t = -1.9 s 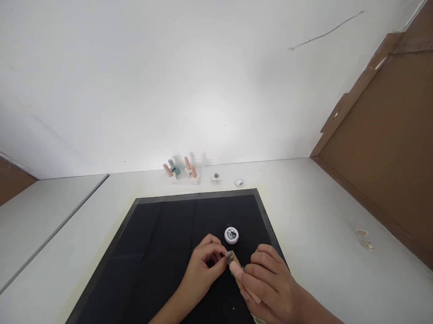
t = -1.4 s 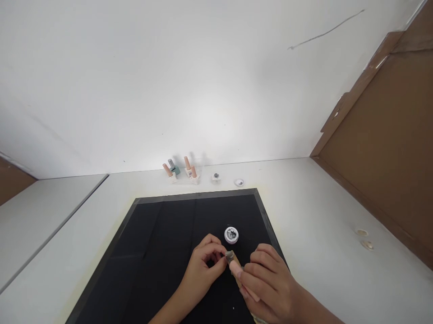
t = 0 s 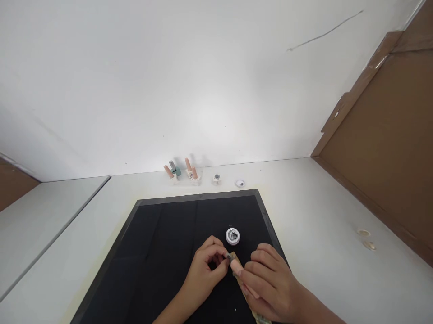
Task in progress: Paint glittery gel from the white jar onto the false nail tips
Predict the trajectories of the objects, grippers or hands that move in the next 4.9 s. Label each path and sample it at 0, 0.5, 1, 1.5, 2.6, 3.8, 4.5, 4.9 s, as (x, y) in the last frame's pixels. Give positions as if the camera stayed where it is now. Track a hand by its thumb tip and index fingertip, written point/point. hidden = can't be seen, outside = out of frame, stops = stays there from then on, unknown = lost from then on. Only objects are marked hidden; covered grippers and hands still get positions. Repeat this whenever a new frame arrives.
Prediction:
pink-handled nail brush: (242, 274) (241, 275) (243, 275) (243, 275) (244, 277) (244, 279) (245, 266) (245, 263)
right hand: (249, 280)/(237, 275) (248, 280)/(234, 272) (249, 280)/(236, 272) (250, 278)/(236, 270) (250, 281)/(237, 275) (250, 281)/(237, 276) (248, 267)/(237, 261) (249, 265)/(240, 261)

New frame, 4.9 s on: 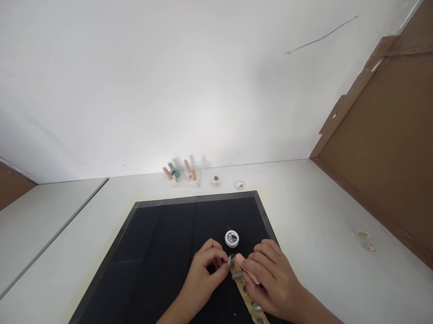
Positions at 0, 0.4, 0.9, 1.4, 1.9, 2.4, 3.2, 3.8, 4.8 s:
pink-handled nail brush: (245, 266) (246, 265) (246, 268) (248, 266) (247, 268) (248, 268) (247, 270) (244, 274) (243, 278)
false nail tip on small metal stand: (229, 262) (228, 260) (226, 257) (225, 255) (226, 260) (222, 252) (226, 261) stops
left hand: (231, 261)/(230, 267) (231, 258)/(230, 264) (229, 258)/(229, 264) (228, 258)/(228, 262) (231, 259)/(226, 266) (228, 253)/(224, 256) (233, 260)/(226, 262) stops
right hand: (249, 268)/(239, 264) (250, 267)/(240, 262) (250, 269)/(240, 265) (251, 268)/(242, 265) (251, 269)/(242, 267) (251, 270)/(241, 266) (251, 270)/(241, 266) (251, 277)/(238, 273) (249, 281)/(235, 273)

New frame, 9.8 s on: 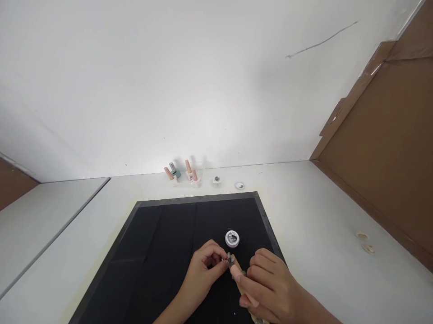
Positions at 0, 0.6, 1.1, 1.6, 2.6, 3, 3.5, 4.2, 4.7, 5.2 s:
pink-handled nail brush: (242, 281) (242, 278) (241, 273) (241, 279) (244, 281) (244, 275) (245, 282) (249, 278) (250, 277) (243, 275)
right hand: (244, 285)/(235, 275) (243, 288)/(234, 274) (242, 282)/(235, 273) (243, 287)/(234, 274) (245, 290)/(235, 274) (244, 285)/(236, 272) (248, 285)/(238, 278) (252, 278)/(242, 273) (255, 283)/(243, 274) (253, 282)/(238, 274)

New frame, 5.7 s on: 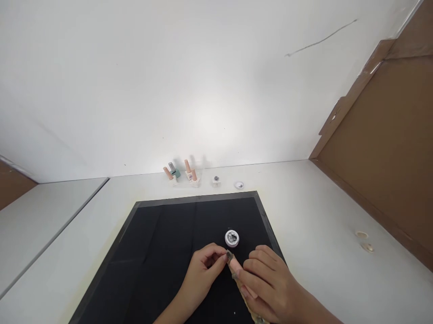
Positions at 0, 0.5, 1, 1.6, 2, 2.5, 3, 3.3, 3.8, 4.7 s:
pink-handled nail brush: (241, 274) (245, 275) (243, 273) (246, 278) (242, 278) (247, 276) (243, 278) (247, 275) (252, 271) (271, 291)
false nail tip on small metal stand: (227, 254) (227, 252) (227, 255) (227, 258) (227, 259) (228, 260) (227, 262) (228, 261) (218, 244) (230, 268)
left hand: (230, 255)/(231, 261) (230, 254)/(231, 259) (229, 254)/(231, 258) (229, 255)/(231, 260) (229, 255)/(231, 258) (229, 255)/(231, 257) (230, 254)/(232, 254) (229, 255)/(231, 256) (215, 239)/(220, 244) (223, 261)/(228, 275)
right hand: (249, 280)/(235, 273) (251, 276)/(237, 271) (249, 280)/(237, 271) (251, 278)/(239, 277) (250, 285)/(235, 273) (250, 276)/(242, 279) (251, 284)/(236, 276) (252, 274)/(243, 276) (255, 270)/(244, 264) (282, 293)/(288, 320)

